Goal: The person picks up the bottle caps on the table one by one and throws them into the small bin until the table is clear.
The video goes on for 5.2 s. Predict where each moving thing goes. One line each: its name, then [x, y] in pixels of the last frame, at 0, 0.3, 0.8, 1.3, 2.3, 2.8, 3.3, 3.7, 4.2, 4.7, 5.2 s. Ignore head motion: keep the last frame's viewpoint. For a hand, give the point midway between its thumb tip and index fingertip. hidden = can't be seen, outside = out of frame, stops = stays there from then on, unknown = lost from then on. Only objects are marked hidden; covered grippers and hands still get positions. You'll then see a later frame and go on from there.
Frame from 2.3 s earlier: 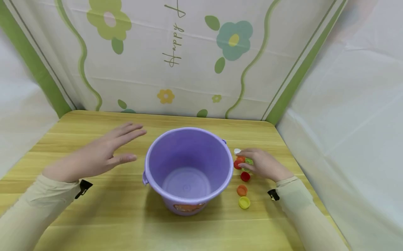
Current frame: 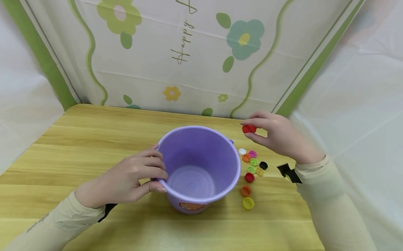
red bottle cap: [249, 129] [234, 125] [205, 137] [188, 146] [185, 148] [188, 185] stops
right hand: [245, 132] [228, 129] [200, 142] [184, 153] [179, 154] [183, 147] [197, 134] [218, 126] [249, 125] [262, 143] [252, 157]

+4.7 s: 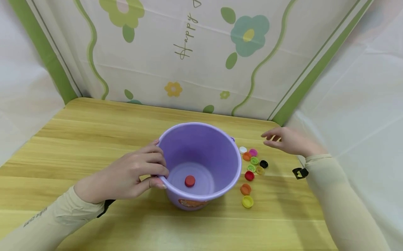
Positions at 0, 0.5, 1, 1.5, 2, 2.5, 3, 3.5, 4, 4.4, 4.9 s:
orange bottle cap: [247, 156] [247, 156] [248, 155] [246, 154] [245, 154] [246, 151] [252, 140] [252, 129] [237, 146] [228, 155] [224, 160]
right hand: [264, 142] [253, 155] [245, 159] [243, 158] [241, 159] [245, 155] [250, 142] [249, 132] [232, 149] [225, 159] [220, 165]

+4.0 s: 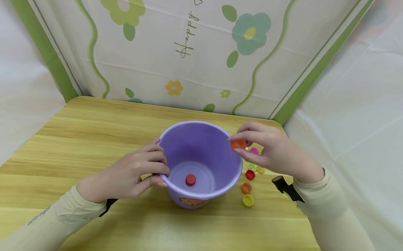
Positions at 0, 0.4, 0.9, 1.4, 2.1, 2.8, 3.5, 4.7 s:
orange bottle cap: [238, 144] [229, 154] [225, 159] [223, 161] [199, 189] stops
right hand: [233, 148] [226, 158] [221, 164] [218, 166] [219, 164] [241, 145] [251, 142] [252, 150]

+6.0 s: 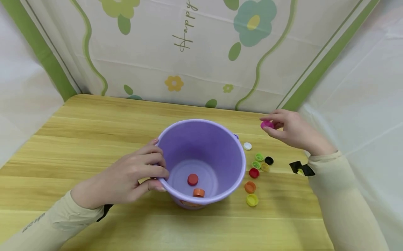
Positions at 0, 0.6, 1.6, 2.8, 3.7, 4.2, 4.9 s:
pink bottle cap: [268, 125] [236, 128] [219, 144] [214, 187] stops
right hand: [263, 125] [231, 130] [214, 148] [246, 143] [255, 172] stops

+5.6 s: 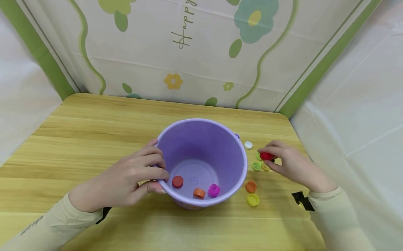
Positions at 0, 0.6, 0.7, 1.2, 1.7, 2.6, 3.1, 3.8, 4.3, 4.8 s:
dark red bottle cap: [266, 155] [265, 135] [263, 132] [240, 130] [230, 139] [204, 185] stops
right hand: [264, 159] [260, 137] [258, 134] [236, 136] [226, 143] [225, 151] [238, 144] [265, 151] [262, 168] [255, 180]

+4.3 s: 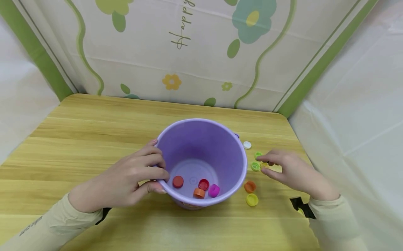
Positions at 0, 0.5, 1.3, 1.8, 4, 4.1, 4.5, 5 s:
orange bottle cap: [250, 187] [250, 187] [250, 186] [250, 187] [246, 142] [242, 142] [232, 140] [224, 144]
right hand: [261, 167] [254, 180] [250, 189] [249, 190] [244, 144] [240, 144] [230, 144] [224, 148]

